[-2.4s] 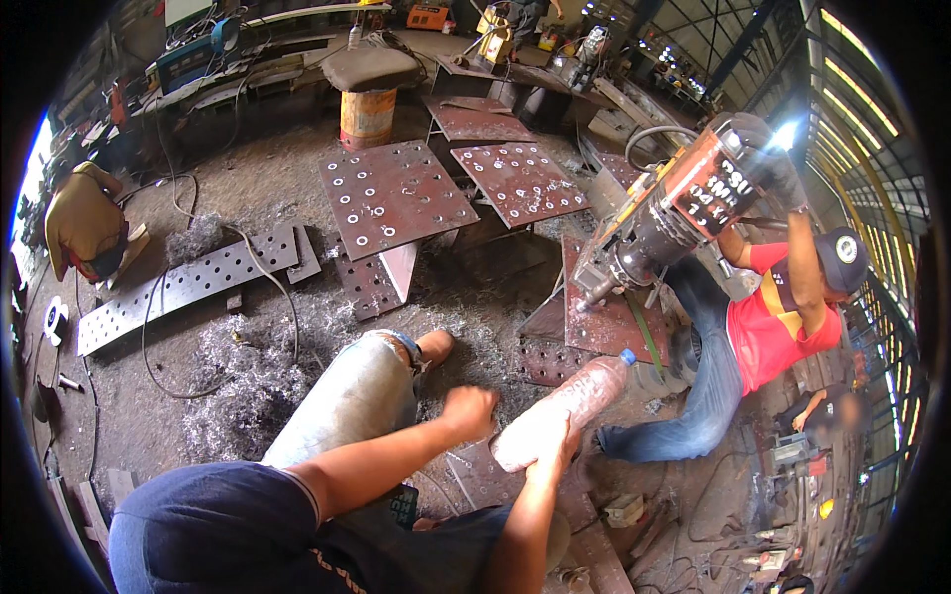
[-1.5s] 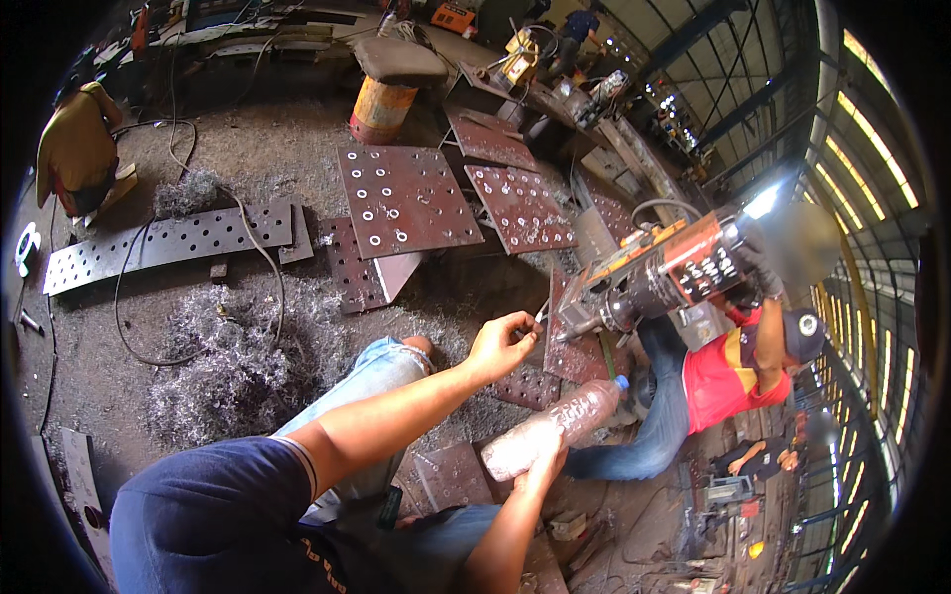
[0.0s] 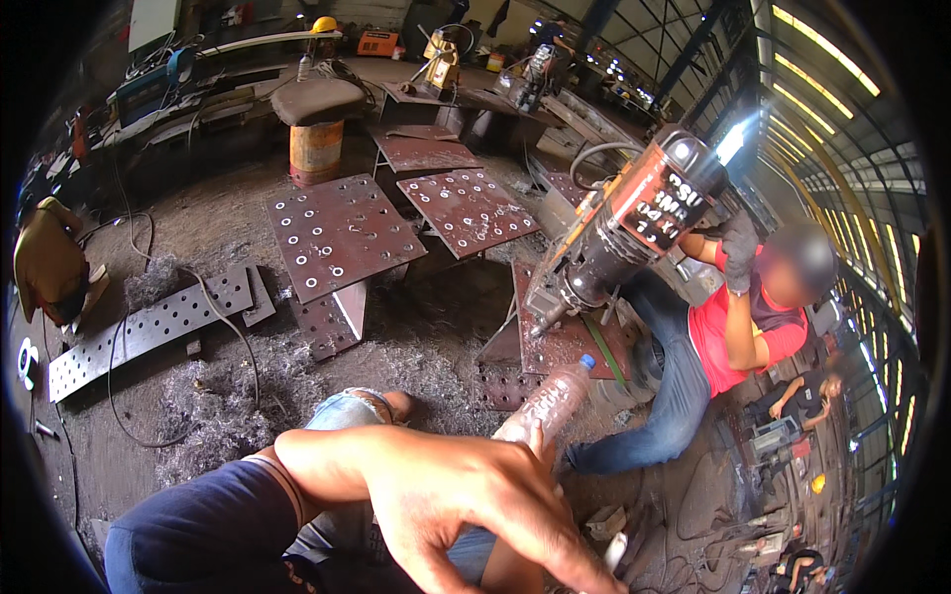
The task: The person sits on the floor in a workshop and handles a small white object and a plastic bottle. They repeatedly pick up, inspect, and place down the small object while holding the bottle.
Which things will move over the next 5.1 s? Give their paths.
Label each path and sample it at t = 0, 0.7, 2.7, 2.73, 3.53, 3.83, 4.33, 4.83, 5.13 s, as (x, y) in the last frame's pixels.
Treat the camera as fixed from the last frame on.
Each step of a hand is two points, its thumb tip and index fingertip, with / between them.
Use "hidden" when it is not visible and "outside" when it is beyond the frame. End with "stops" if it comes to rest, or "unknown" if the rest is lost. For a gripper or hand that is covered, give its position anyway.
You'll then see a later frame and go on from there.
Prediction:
white cigarette: (614, 552) hidden (341, 200) (343, 200) (282, 203) hidden hidden hidden hidden
clear plastic bottle with blue cap: (541, 417) (518, 424) (510, 408) (509, 409) (540, 420) (548, 418) (544, 420) (539, 422) (537, 422)
left hand: outside outside (289, 244)/(360, 186) (291, 244)/(364, 187) (252, 330)/(287, 128) unknown
right hand: (540, 423)/(542, 421) (528, 421)/(524, 418) (517, 395)/(497, 406) (519, 396)/(499, 407) (541, 421)/(551, 415) (551, 419)/(558, 415) (549, 420)/(556, 414) (544, 419)/(549, 415) (544, 420)/(548, 416)

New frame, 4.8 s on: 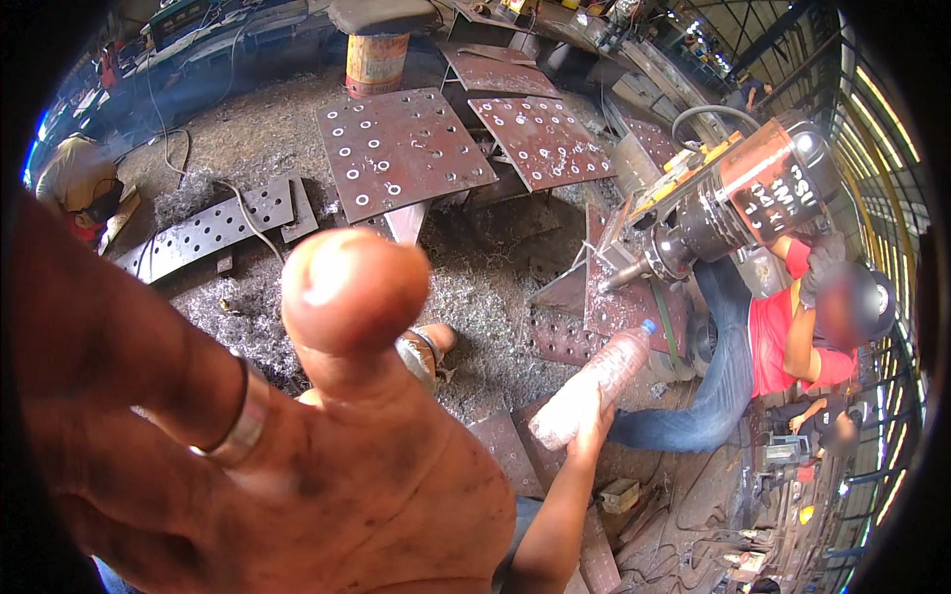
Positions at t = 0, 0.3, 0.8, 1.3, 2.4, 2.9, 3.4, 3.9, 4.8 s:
clear plastic bottle with blue cap: (591, 388) (588, 388) (583, 388) (579, 388) (571, 383) (571, 382) (570, 382) (583, 373) (587, 372)
right hand: (598, 387)/(602, 381) (598, 387)/(600, 382) (592, 385)/(593, 382) (588, 385)/(590, 383) (580, 371)/(575, 377) (576, 374)/(576, 377) (574, 377)/(573, 381) (585, 378)/(593, 374) (596, 374)/(598, 370)

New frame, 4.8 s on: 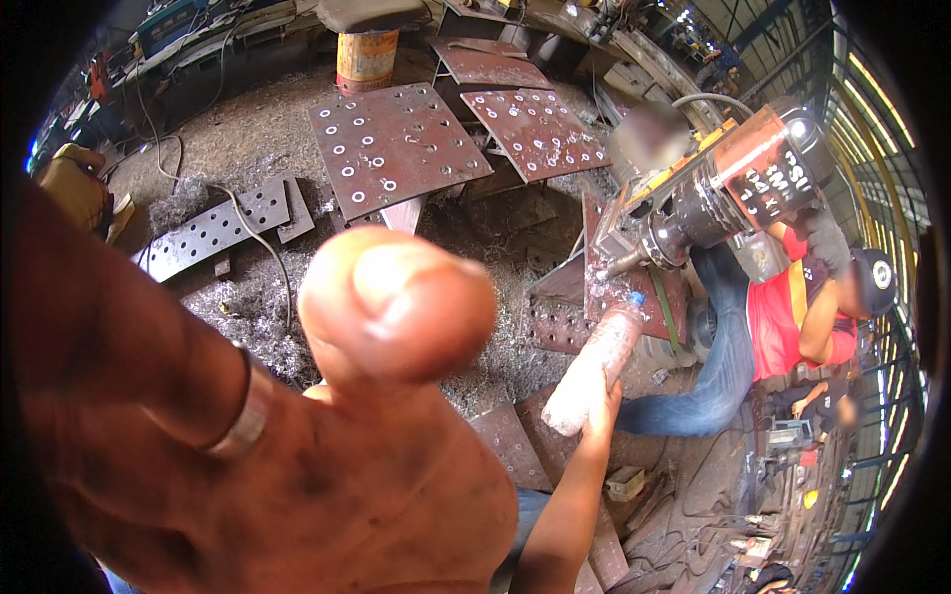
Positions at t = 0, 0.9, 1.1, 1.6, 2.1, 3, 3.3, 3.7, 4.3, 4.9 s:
white cigarette: hidden (558, 268) (534, 259) (544, 265) (559, 272) stops
clear plastic bottle with blue cap: (593, 367) (581, 374) (568, 367) (569, 366) (573, 370) (599, 359) (604, 363) (603, 367) (592, 370) (587, 369)
left hand: (206, 489)/(144, 119) (551, 326)/(561, 264) (539, 320)/(542, 257) (552, 323)/(555, 262) stops
right hand: (602, 369)/(603, 365) (586, 365)/(593, 368) (579, 359)/(579, 360) (580, 357)/(583, 362) (582, 362)/(593, 361) (593, 359)/(606, 355) (602, 361)/(612, 360) (603, 363)/(612, 364) (597, 364)/(605, 362) (592, 364)/(599, 362)

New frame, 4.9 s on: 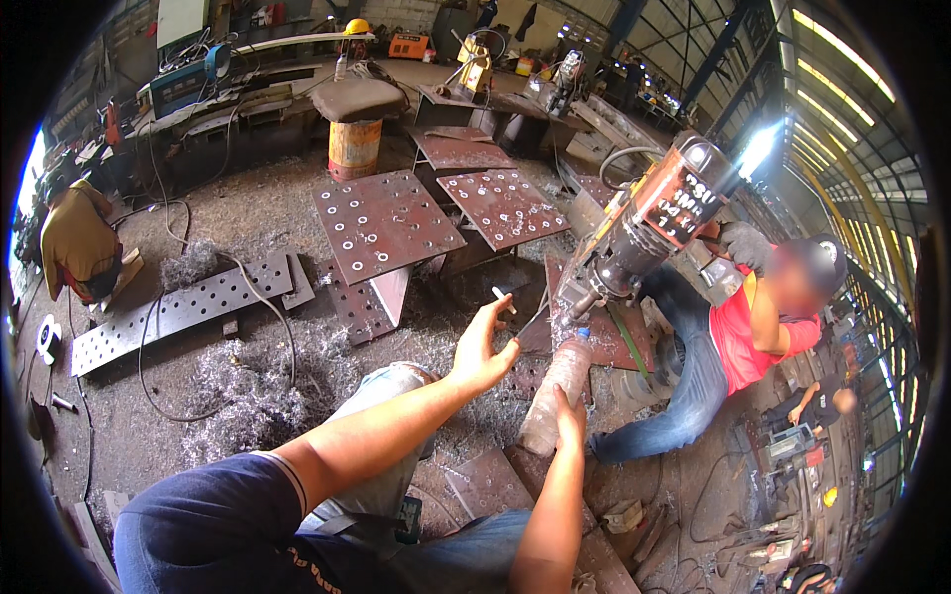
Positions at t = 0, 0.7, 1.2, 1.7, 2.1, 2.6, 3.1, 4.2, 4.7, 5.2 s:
right hand: (558, 386)/(567, 387) (554, 389)/(563, 396) (549, 390)/(555, 397) (549, 390)/(553, 399) (551, 390)/(557, 397) (566, 381)/(578, 391) (566, 383)/(576, 390) (554, 386)/(566, 393) (548, 390)/(557, 401) (546, 392)/(555, 405)

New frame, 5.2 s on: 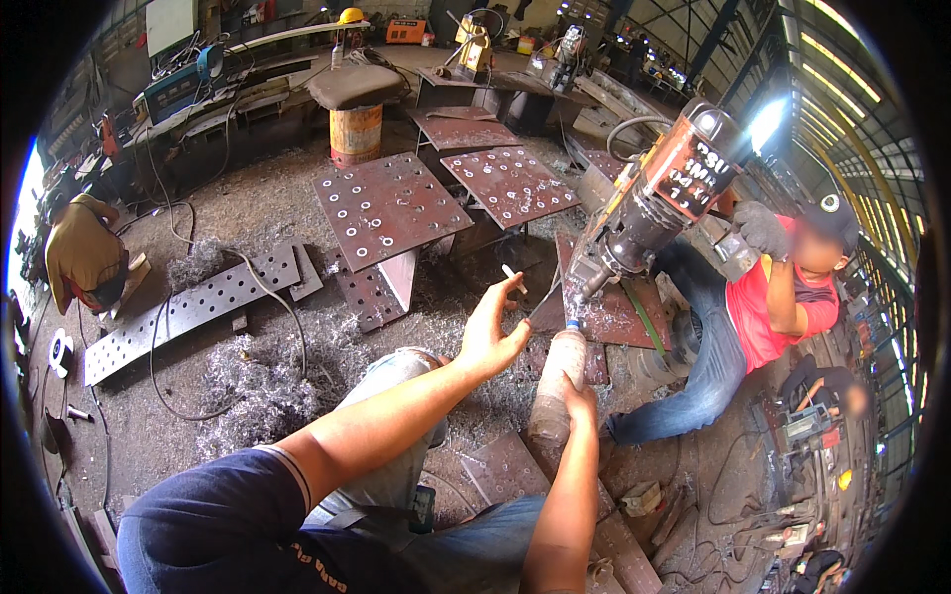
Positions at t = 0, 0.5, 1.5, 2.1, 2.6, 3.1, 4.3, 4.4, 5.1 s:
clear plastic bottle with blue cap: (559, 385) (557, 384) (575, 370) (575, 372) (572, 374) (561, 379) stops
right hand: (560, 374)/(569, 386) (560, 372)/(566, 383) (578, 363)/(587, 371) (579, 363)/(590, 372) (575, 366)/(584, 371) (566, 366)/(571, 380) stops

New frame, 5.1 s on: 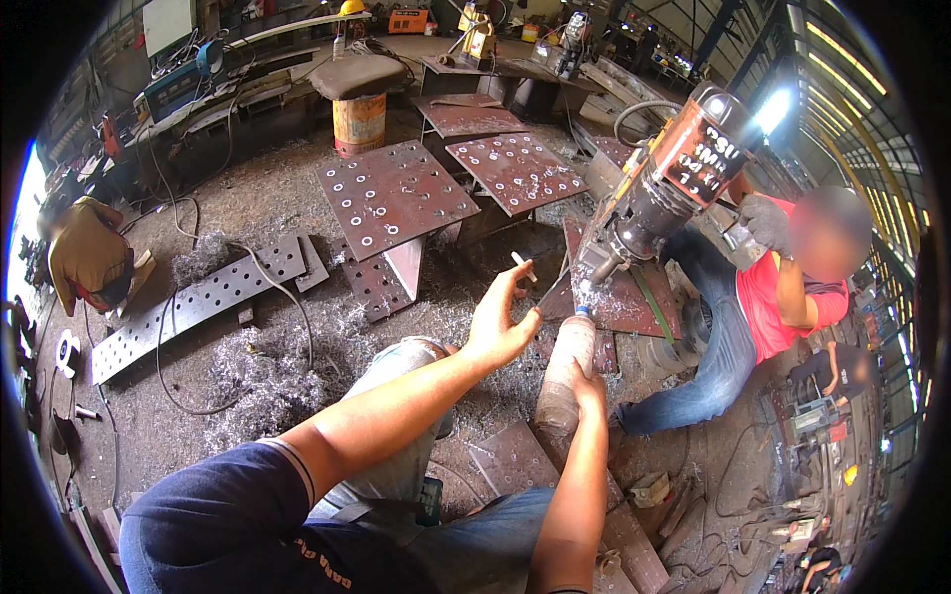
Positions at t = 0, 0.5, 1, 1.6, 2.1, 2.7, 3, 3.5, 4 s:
clear plastic bottle with blue cap: (568, 371) (568, 363) (582, 355) (586, 356) (585, 353) (496, 413) (493, 422) hidden hidden
right hand: (569, 359)/(579, 372) (576, 353)/(583, 363) (589, 350)/(601, 356) (593, 350)/(599, 359) (585, 354)/(601, 352) (480, 415)/(507, 402) (495, 432)/(510, 419) (671, 355)/(680, 336) (655, 360)/(666, 350)

